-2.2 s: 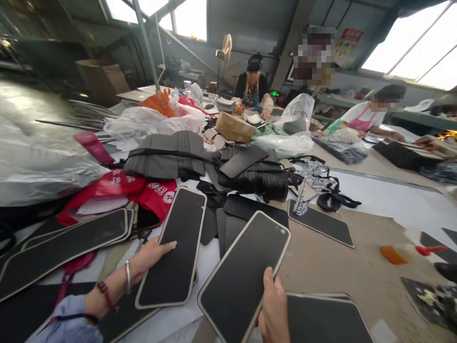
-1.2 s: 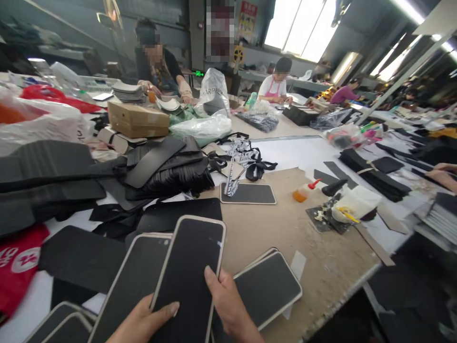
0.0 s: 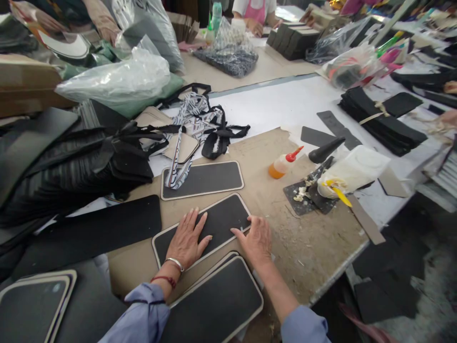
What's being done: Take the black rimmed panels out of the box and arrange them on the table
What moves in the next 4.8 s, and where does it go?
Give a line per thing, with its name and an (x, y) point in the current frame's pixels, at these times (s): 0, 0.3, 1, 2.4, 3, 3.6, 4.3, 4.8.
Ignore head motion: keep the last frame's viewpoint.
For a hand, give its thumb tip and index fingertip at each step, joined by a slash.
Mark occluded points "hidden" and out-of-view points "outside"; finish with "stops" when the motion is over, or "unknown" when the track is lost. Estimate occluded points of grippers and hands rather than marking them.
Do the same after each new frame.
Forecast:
left hand: (208, 235)/(206, 214) (209, 235)/(206, 214) (210, 237)/(206, 214) (151, 274)/(153, 266) (160, 262)/(167, 265) (163, 261)/(166, 260) (167, 259)/(166, 261) (160, 260)/(167, 261)
right hand: (235, 228)/(249, 220) (240, 224)/(248, 220) (242, 205)/(244, 198) (239, 208)/(243, 213) (241, 206)/(247, 208) (195, 249)/(190, 223) (219, 223)/(216, 201) (238, 209)/(239, 190)

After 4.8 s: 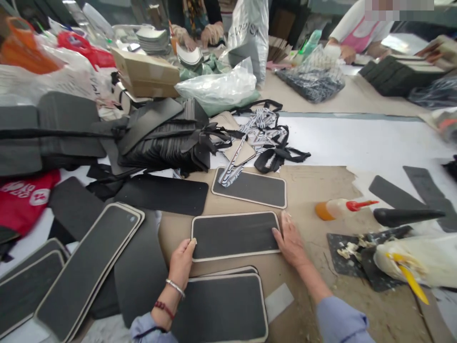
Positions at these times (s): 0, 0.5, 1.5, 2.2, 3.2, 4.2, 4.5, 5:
black panel with beige rim: (236, 235) (236, 231) (238, 243) stops
left hand: (197, 239)/(199, 242) (197, 241)/(198, 233) (230, 244)/(229, 225) stops

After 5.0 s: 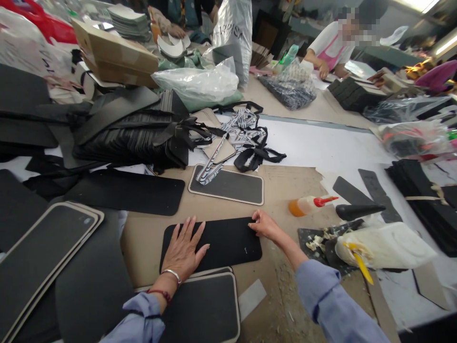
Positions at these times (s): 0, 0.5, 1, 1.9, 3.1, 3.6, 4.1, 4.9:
black panel with beige rim: (212, 244) (212, 244) (211, 244) (212, 244) (219, 244) (220, 239) (132, 159) (148, 240)
right hand: (250, 225)/(253, 219) (251, 227)/(253, 217) (255, 228)/(253, 219) (248, 226)/(253, 217) (259, 232)/(261, 233) unknown

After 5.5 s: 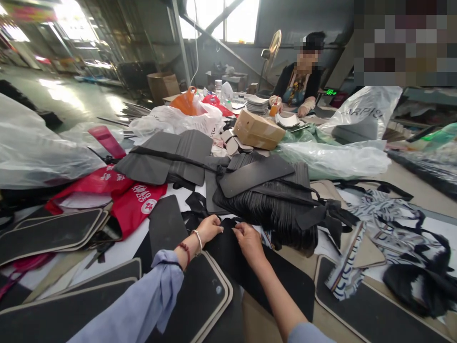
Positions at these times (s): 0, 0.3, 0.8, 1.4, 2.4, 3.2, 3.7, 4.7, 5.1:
black panel with beige rim: outside outside outside outside (254, 265) (258, 260) stops
black panel with beige rim and small sticker: (191, 303) (191, 303) (191, 303) (191, 303) (191, 303) outside (166, 338) (218, 288) (225, 281)
left hand: (222, 230)/(219, 226) (222, 229)/(220, 226) (221, 243)/(225, 242) outside (161, 285)/(159, 266) (142, 327)/(126, 338) (151, 321)/(139, 328) (228, 255)/(222, 256) (219, 323)/(228, 324)
right hand: (236, 228)/(234, 228) (236, 228)/(236, 229) (338, 326)/(328, 326) outside (294, 307)/(291, 304) (223, 280)/(224, 297) (249, 301)/(247, 323) (287, 288)/(281, 301) (296, 325)/(295, 314)

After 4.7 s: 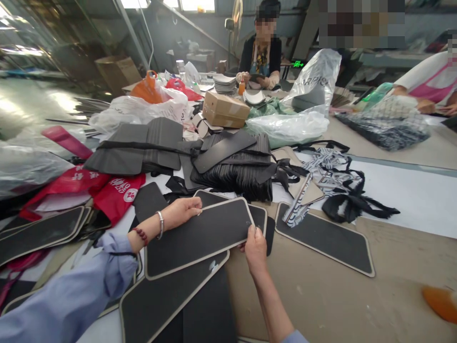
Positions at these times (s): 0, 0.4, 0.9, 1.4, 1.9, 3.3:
black panel with beige rim and small sticker: (200, 236) (202, 227) (203, 246) (217, 242) (328, 308) (308, 299)
left hand: (201, 210)/(197, 212) (191, 242)/(200, 243) (191, 267)/(197, 266) (211, 257)/(233, 247) (335, 335)/(356, 332) outside/(356, 336)
right hand: (250, 224)/(247, 234) (253, 241)/(254, 236) (250, 251)/(242, 242) (278, 263)/(266, 245) outside/(402, 330) (371, 288)/(382, 274)

